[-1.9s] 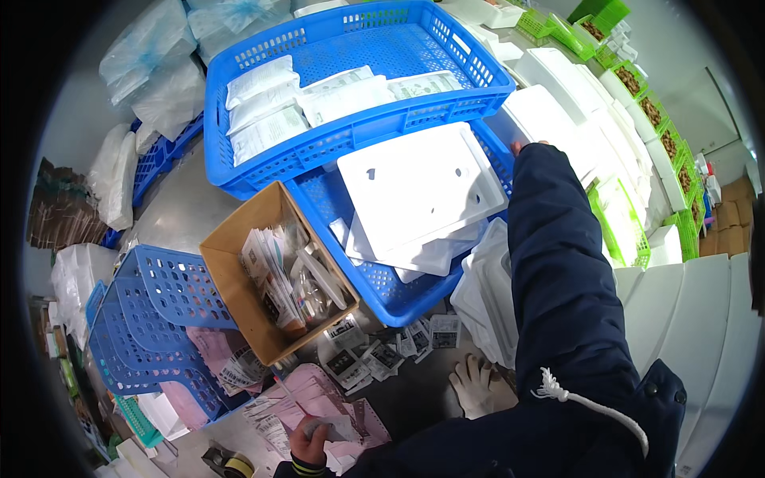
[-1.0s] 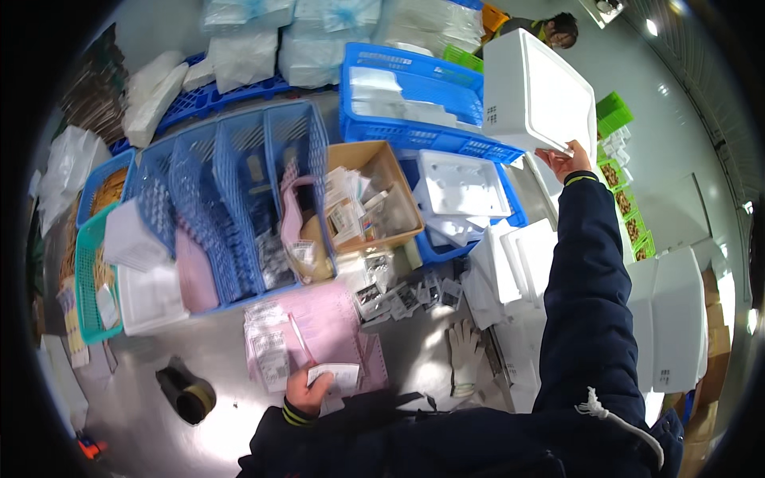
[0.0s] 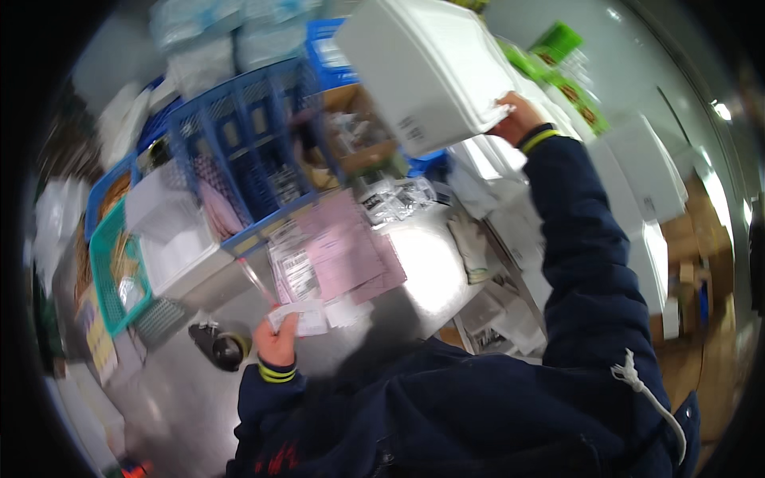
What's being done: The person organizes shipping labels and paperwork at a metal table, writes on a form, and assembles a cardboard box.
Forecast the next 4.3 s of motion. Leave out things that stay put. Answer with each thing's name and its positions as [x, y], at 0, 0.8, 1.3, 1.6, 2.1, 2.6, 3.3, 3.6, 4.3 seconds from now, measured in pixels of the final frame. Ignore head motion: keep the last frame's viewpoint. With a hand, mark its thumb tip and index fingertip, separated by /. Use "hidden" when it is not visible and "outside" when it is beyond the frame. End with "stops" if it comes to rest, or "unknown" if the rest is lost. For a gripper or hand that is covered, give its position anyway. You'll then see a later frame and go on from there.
white foam box: [428, 69] [575, 305] [666, 254] [649, 232] [674, 258] stops
small white paper label: [299, 318] [500, 314] [592, 326] [565, 295] [623, 290] [625, 305] [626, 311] [623, 312] [627, 305]
red pen: [257, 282] [518, 262] [607, 277] [571, 244] [632, 249] [659, 332] [649, 323] [645, 319] [640, 315]
left hand: [292, 318]/[291, 309] [488, 311]/[521, 303] [596, 323]/[590, 318] [568, 292]/[564, 288] [628, 285]/[624, 282] [629, 300]/[628, 297] [631, 316]/[630, 306] [628, 320]/[627, 309] [635, 306]/[634, 300]
right hand: [498, 96]/[480, 101] [607, 352]/[601, 339] [703, 294]/[697, 301] [689, 256]/[683, 262] [634, 309]/[634, 299] [657, 323]/[652, 317] [637, 321]/[633, 316] [633, 321]/[629, 319] [633, 310]/[627, 309]

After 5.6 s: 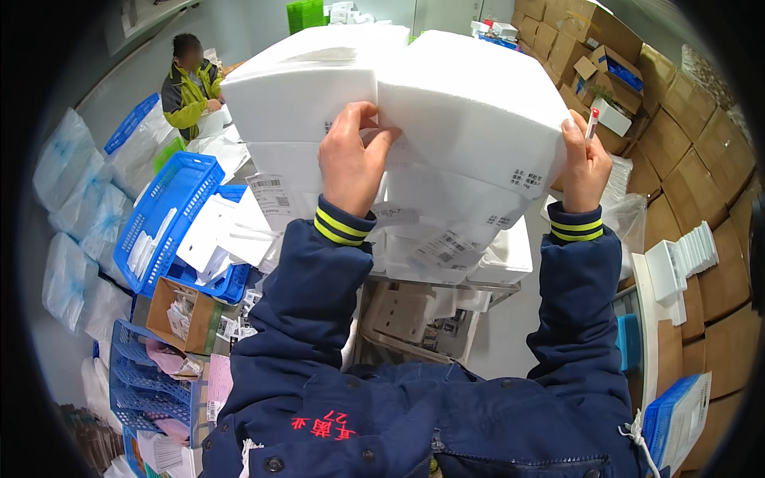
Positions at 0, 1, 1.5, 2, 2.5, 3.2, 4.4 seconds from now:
red pen: [591, 131] [374, 402] [292, 421] [257, 408] [241, 387] [262, 366] hidden
stack of pink forms with shipping labels: [220, 385] [220, 385] [220, 385] [227, 427] [216, 419] [234, 415] [229, 397]
left hand: [392, 131]/[373, 112] [404, 428]/[391, 419] [281, 452]/[275, 449] [245, 430]/[233, 433] [232, 422]/[232, 420] [243, 428]/[234, 432] [235, 417]/[226, 412]
right hand: [570, 123]/[570, 115] [357, 405]/[364, 414] [288, 428]/[291, 433] [264, 427]/[265, 426] [245, 406]/[246, 406] [266, 383]/[267, 382] [236, 350]/[237, 348]

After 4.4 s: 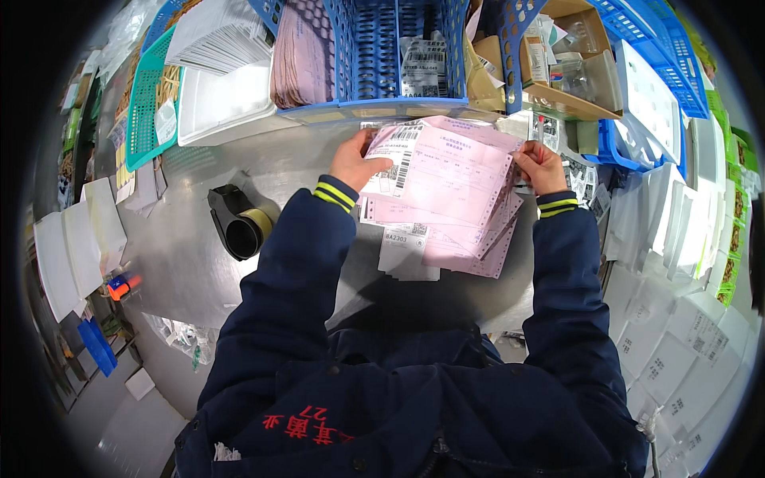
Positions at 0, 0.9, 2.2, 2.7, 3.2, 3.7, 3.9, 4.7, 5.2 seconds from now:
red pen: hidden [595, 215] [496, 138] [531, 160] [494, 201] [450, 246] [395, 307] [378, 331] [345, 306]
stack of pink forms with shipping labels: [445, 171] [477, 244] [432, 224] [436, 224] [434, 190] stops
single pink form: hidden [437, 156] [430, 163] [433, 157] [385, 199] [322, 290] [307, 296] stops
left hand: [391, 163]/[385, 134] [403, 251]/[383, 221] [391, 231]/[384, 216] [396, 223]/[386, 208] [318, 216]/[325, 186] [287, 305]/[292, 297] [278, 310]/[268, 300] [306, 358]/[307, 354] [328, 341]/[321, 339]
right hand: [515, 154]/[517, 155] [557, 221]/[549, 210] [494, 160]/[499, 144] [517, 161]/[518, 151] [506, 151]/[506, 140] [450, 219]/[425, 229] [398, 291]/[386, 304] [364, 326]/[361, 322] [330, 307]/[329, 304]

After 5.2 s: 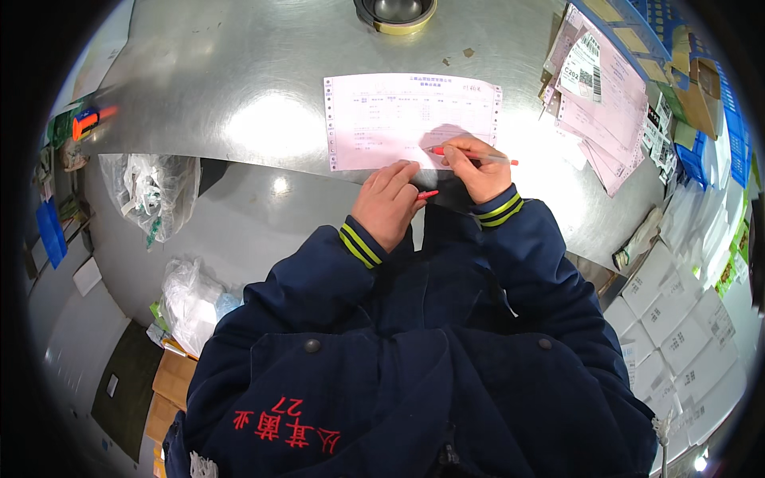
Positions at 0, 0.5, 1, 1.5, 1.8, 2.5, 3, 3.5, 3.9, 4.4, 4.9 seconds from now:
red pen: [475, 157] [501, 171] [489, 210] [486, 201] [521, 189] [621, 128] [646, 134] [654, 160] [593, 146] [630, 178] [658, 133]
stack of pink forms with shipping labels: [600, 93] [600, 93] [600, 93] [600, 93] [600, 93] [600, 93] [600, 93] [600, 93] [582, 100] [603, 133] [623, 147]
left hand: [419, 202]/[414, 193] [417, 190]/[423, 197] [439, 228]/[433, 221] [413, 182]/[413, 162] [353, 104]/[344, 76] unknown
right hand: [451, 150]/[444, 148] [477, 166]/[470, 170] [468, 207]/[457, 214] [478, 190]/[465, 199] [513, 177]/[497, 186] [607, 132]/[594, 122] [634, 130]/[624, 120] [642, 151]/[633, 143] [582, 148]/[575, 155] [614, 166]/[607, 163] [656, 131]/[653, 126]

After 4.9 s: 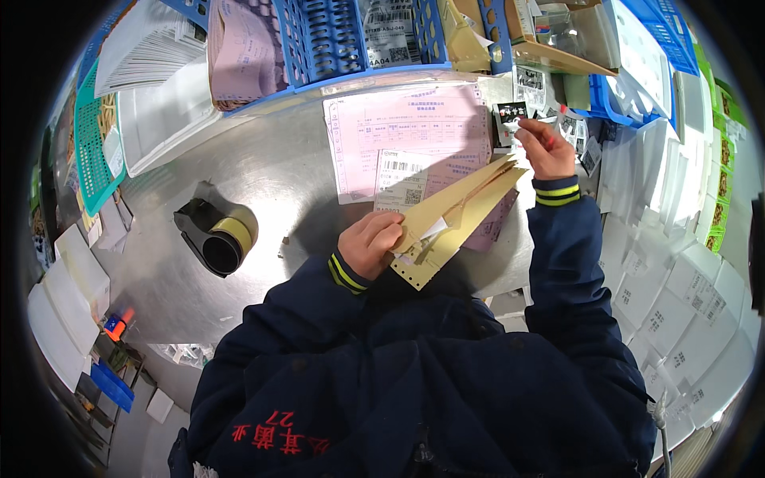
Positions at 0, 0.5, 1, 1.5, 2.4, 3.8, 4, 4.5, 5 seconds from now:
red pen: [526, 131] [481, 95] stops
stack of pink forms with shipping labels: [457, 217] [449, 212] [445, 211] stops
left hand: [396, 236]/[398, 227] [394, 228]/[395, 217] [395, 222]/[393, 212] [397, 223]/[393, 209] [393, 226]/[395, 213] [391, 218]/[391, 205] stops
right hand: [520, 133]/[518, 125] [479, 117]/[480, 94] [477, 117]/[478, 104] stops

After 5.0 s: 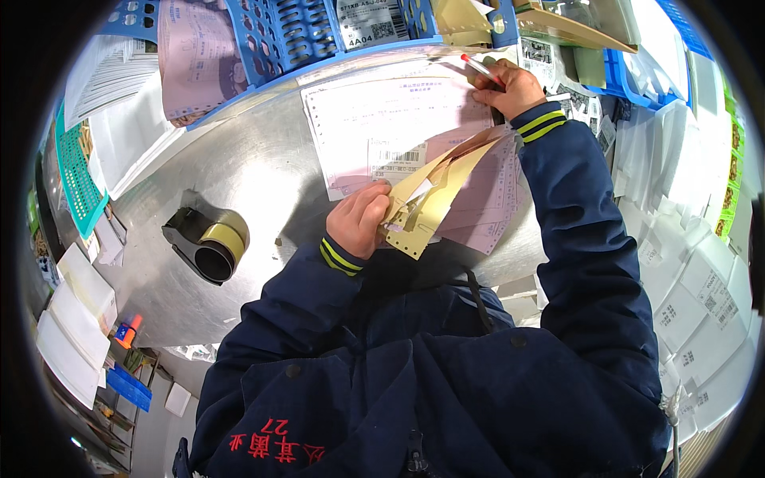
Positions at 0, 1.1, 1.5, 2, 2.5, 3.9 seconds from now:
red pen: [482, 71] [500, 87] [513, 101] [510, 92] [524, 111] [489, 62]
stack of pink forms with shipping labels: [445, 191] [447, 188] [448, 190] [433, 183] [428, 196] [428, 196]
pink form with yellow copy: [397, 124] [393, 125] [400, 127] [401, 115] [401, 113] [308, 288]
pale pink form: hidden hidden hidden hidden [377, 82] [389, 107]
left hand: [389, 212]/[386, 199] [383, 209]/[385, 194] [385, 211]/[388, 196] [380, 202]/[367, 176] [336, 151]/[319, 118] [273, 247]/[250, 236]
right hand: [478, 94]/[479, 79] [485, 101]/[479, 90] [501, 117]/[491, 109] [490, 108]/[487, 100] [504, 118]/[495, 109] [472, 90]/[489, 70]

